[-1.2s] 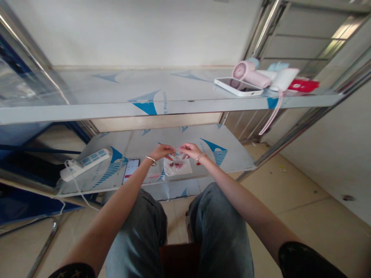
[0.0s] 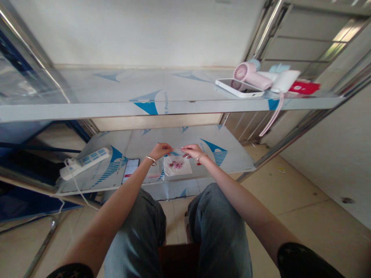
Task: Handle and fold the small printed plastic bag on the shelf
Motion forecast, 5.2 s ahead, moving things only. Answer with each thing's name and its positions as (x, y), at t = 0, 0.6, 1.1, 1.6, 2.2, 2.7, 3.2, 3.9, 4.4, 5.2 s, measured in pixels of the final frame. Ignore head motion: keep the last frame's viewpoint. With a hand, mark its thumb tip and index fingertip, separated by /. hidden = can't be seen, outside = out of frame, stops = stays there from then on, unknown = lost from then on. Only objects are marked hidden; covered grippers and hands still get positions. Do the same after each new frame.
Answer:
small clear zip bag with pink contents: (177, 153) (177, 153) (177, 153) (177, 153) (177, 154) (177, 154) (177, 154) (176, 157) (177, 157) (190, 152)
left hand: (173, 150)/(172, 151) (173, 150)/(171, 152) (174, 150)/(173, 152) (175, 150)/(174, 152) (176, 151)/(175, 153) (177, 152)/(177, 154) (175, 153)/(175, 154) (177, 155)/(175, 157) (176, 155)/(175, 156) (176, 161)/(178, 160)
right hand: (181, 150)/(180, 150) (182, 150)/(181, 150) (181, 150)/(180, 151) (179, 150)/(180, 151) (178, 151)/(179, 153) (179, 152)/(178, 153) (179, 152)/(178, 153) (178, 155)/(176, 155) (180, 156)/(178, 156) (192, 160)/(191, 161)

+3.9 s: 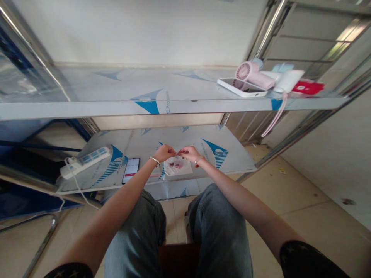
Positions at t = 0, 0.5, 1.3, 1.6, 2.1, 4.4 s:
small clear zip bag with pink contents: (177, 157) (178, 157) (190, 152) stops
right hand: (179, 154)/(177, 155) (180, 155)/(178, 156) (193, 160)/(192, 160) (195, 156)/(195, 156) (195, 149)/(194, 149) (166, 180)/(157, 178)

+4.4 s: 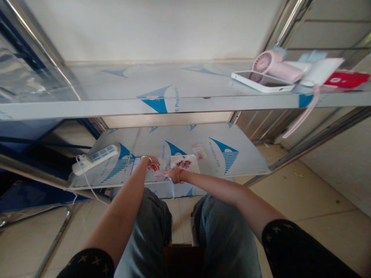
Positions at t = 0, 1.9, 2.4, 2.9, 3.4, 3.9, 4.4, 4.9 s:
small clear zip bag with red seal: (162, 173) (172, 149) (172, 151) (172, 151) (174, 151) (176, 150) (174, 151) (178, 150)
left hand: (159, 167)/(158, 170) (174, 147)/(172, 143) (175, 150)/(174, 150) (172, 151)/(175, 151) (172, 149)/(173, 154) (175, 148)/(174, 148) (171, 146)/(170, 148) (176, 148)/(174, 150)
right hand: (172, 180)/(164, 178) (174, 147)/(173, 149) unknown

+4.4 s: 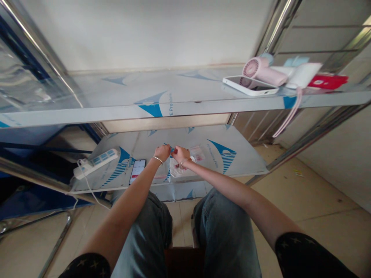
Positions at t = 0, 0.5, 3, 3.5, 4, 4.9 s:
small clear zip bag with red seal: (173, 153) (176, 152) (176, 160) stops
left hand: (170, 148)/(169, 150) (174, 150)/(173, 152) (177, 164)/(174, 158) (177, 164)/(174, 158) (177, 165)/(173, 159) (174, 162)/(173, 158)
right hand: (173, 152)/(174, 152) (176, 150)/(175, 150) (187, 170)/(187, 168) unknown

